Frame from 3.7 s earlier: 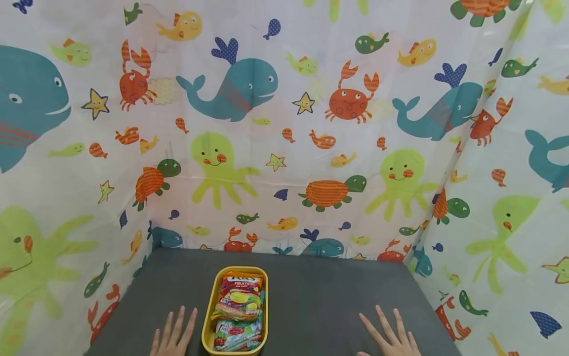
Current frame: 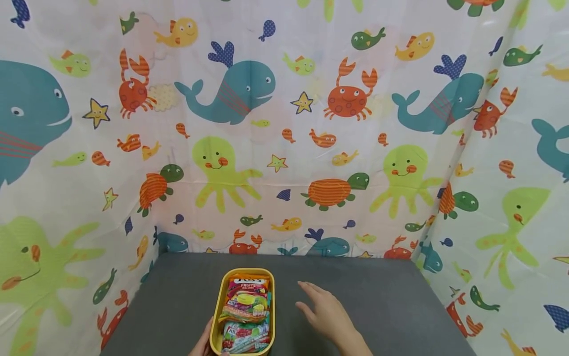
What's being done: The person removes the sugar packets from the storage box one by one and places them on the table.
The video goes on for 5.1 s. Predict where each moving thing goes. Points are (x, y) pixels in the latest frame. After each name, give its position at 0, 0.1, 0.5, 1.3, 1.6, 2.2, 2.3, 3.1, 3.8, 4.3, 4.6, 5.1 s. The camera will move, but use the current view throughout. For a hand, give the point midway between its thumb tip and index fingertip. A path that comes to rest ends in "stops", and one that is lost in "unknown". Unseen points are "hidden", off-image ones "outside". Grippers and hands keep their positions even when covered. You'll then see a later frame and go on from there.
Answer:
right hand: (298, 292) (295, 290) (284, 291) (265, 290) (262, 288) (259, 286) (258, 287) (257, 286) (255, 282) (257, 282) (256, 282) (264, 277)

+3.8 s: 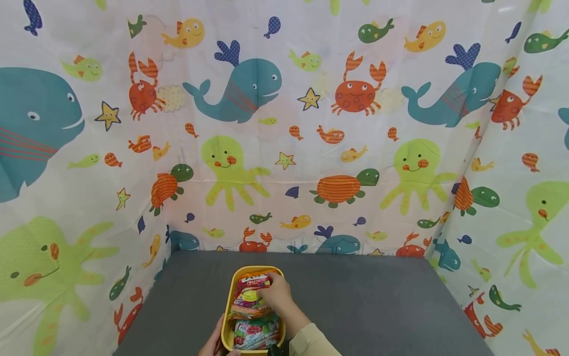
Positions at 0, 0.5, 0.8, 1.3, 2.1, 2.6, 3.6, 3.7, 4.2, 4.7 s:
orange and red Fox's Fruits candy packet: (253, 295) (254, 295) (255, 293) (262, 289) (285, 279) (302, 276) (314, 287) (313, 287) stops
right hand: (265, 280) (267, 279) (266, 280) (273, 275) (299, 266) (315, 263) (326, 272) (325, 274) (326, 280) (327, 284)

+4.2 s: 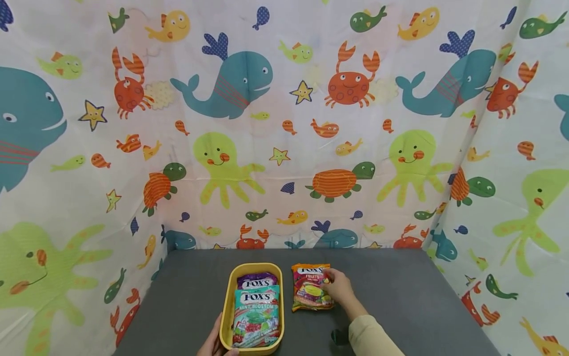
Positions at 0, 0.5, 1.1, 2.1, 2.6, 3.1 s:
right hand: (323, 275) (325, 279) (316, 275) (279, 282) (262, 291) (255, 299)

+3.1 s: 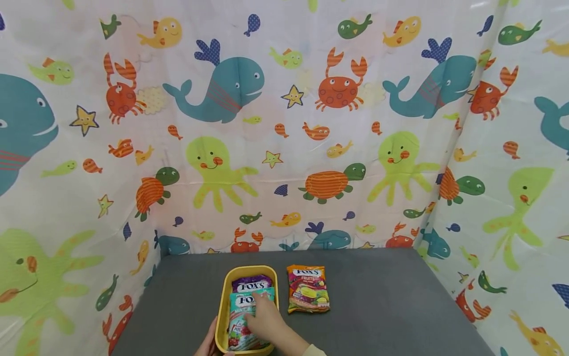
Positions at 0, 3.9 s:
teal Fox's Mint Blossom candy packet: (246, 318) (263, 309)
right hand: (250, 301) (274, 294)

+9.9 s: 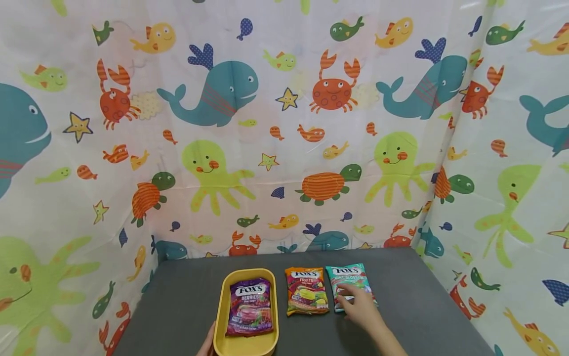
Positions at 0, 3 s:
right hand: (337, 289) (255, 293)

